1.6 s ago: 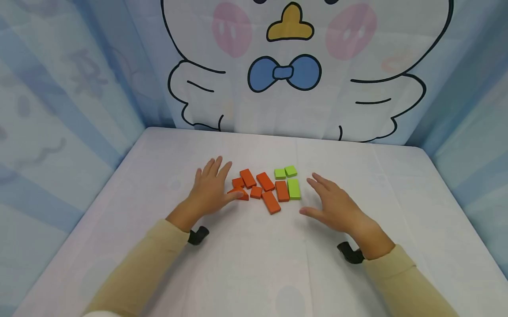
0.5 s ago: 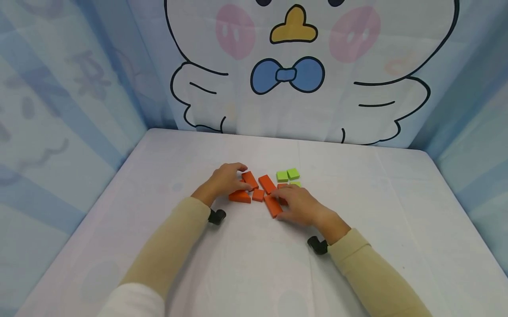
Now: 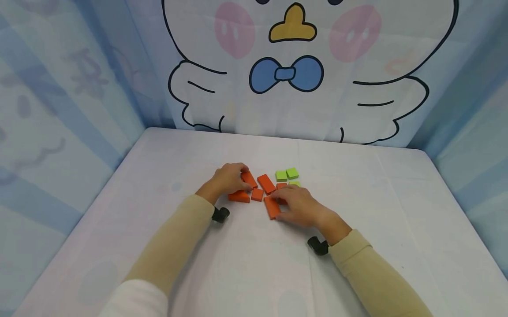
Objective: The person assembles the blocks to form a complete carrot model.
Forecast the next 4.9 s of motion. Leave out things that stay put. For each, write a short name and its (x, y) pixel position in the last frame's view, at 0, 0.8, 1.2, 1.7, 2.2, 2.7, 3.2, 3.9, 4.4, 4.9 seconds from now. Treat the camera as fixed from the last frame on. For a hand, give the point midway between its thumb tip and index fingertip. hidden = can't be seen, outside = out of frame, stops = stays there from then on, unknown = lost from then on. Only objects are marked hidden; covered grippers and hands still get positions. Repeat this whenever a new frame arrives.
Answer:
orange rectangular block: (249, 180) (252, 190) (251, 208) (247, 220) (245, 223) (243, 225) (242, 225) (235, 225) stops
orange rectangular block: (272, 207) (273, 212) (274, 216) (274, 217) (269, 225) (259, 226) (254, 226) (248, 225) stops
orange rectangular block: (282, 188) (282, 188) (282, 188) (282, 188) (282, 188) (282, 188) (282, 188) (282, 188) (283, 192) (280, 203)
left hand: (252, 179) (255, 190) (254, 207) (249, 218) (248, 221) (246, 223) (244, 223) (237, 222) stops
right hand: (274, 205) (275, 212) (275, 216) (276, 217) (271, 225) (261, 227) (255, 227) (275, 203) (286, 191) (283, 202)

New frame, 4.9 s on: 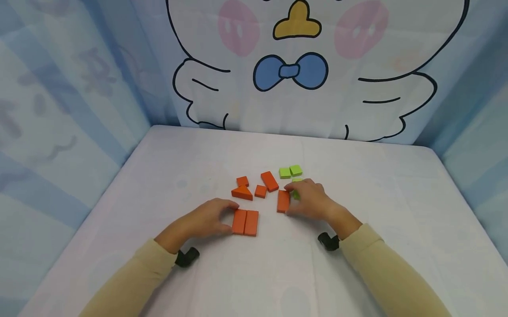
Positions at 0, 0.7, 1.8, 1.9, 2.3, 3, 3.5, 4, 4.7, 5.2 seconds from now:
orange rectangular block: (283, 201) (274, 223) stops
green rectangular block: (297, 188) (297, 188) (297, 188) (297, 188) (297, 188) (297, 188) (297, 188) (295, 186) (290, 194) (276, 200)
right hand: (286, 200) (276, 222) (276, 222) (275, 222) (275, 222) (290, 199) (303, 187) (301, 188) (300, 193) (286, 198)

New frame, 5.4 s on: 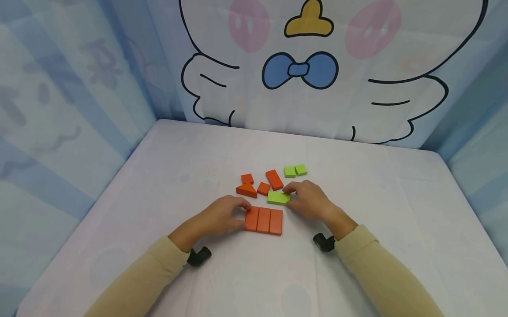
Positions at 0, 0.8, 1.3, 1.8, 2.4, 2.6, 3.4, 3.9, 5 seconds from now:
green rectangular block: (279, 198) (266, 198) (267, 200) stops
left hand: (251, 217) (251, 216) (251, 216) (251, 216) (251, 216) (251, 216) (255, 195) (253, 185) (242, 188)
right hand: (287, 197) (274, 196) (275, 197) (275, 199) (275, 201) (273, 204) (274, 210) stops

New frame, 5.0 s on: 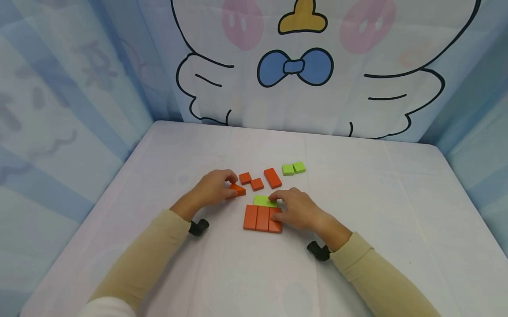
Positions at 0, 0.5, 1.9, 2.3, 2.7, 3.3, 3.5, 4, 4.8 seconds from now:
orange rectangular block: (272, 178) (272, 178) (272, 178) (272, 178) (272, 178) (255, 183) (253, 183) (246, 184) (246, 184)
orange triangular block: (237, 190) (228, 185) (224, 184) stops
small green square block: (299, 167) (299, 167) (299, 167) (296, 170) (292, 167) (272, 179) (264, 180) (263, 184) (274, 188)
small green square block: (287, 169) (287, 169) (287, 169) (287, 169) (283, 171) (262, 174) (257, 172) stops
left hand: (239, 187) (234, 180) (259, 206) stops
right hand: (272, 208) (272, 208) (304, 165) (299, 169) (296, 165) (277, 177) (269, 180) (268, 182) (279, 186)

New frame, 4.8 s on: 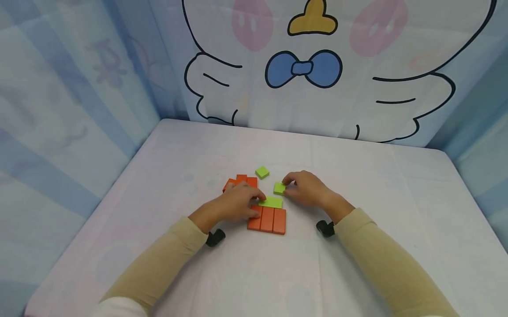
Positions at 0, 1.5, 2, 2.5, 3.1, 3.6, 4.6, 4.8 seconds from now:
small green square block: (279, 188) (285, 194) stops
left hand: (265, 208) (265, 208) (265, 208) (265, 208) (265, 208) (265, 185) (268, 176) (267, 177)
right hand: (285, 187) (286, 193) (286, 194) (286, 193) (283, 205) stops

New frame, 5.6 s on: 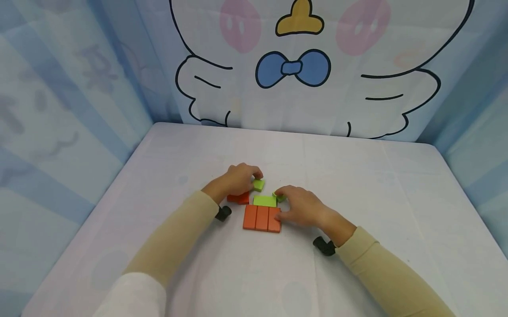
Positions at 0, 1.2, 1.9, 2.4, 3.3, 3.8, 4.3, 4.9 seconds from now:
orange rectangular block: (244, 198) (230, 205) (231, 199) stops
small orange square block: (233, 199) hidden hidden (219, 201) (218, 201) (215, 207) (226, 220) (243, 238)
small green square block: (259, 184) (251, 191) stops
left hand: (260, 182) (251, 188) (252, 189) (232, 188) (221, 201) (218, 208) (227, 220) (246, 239)

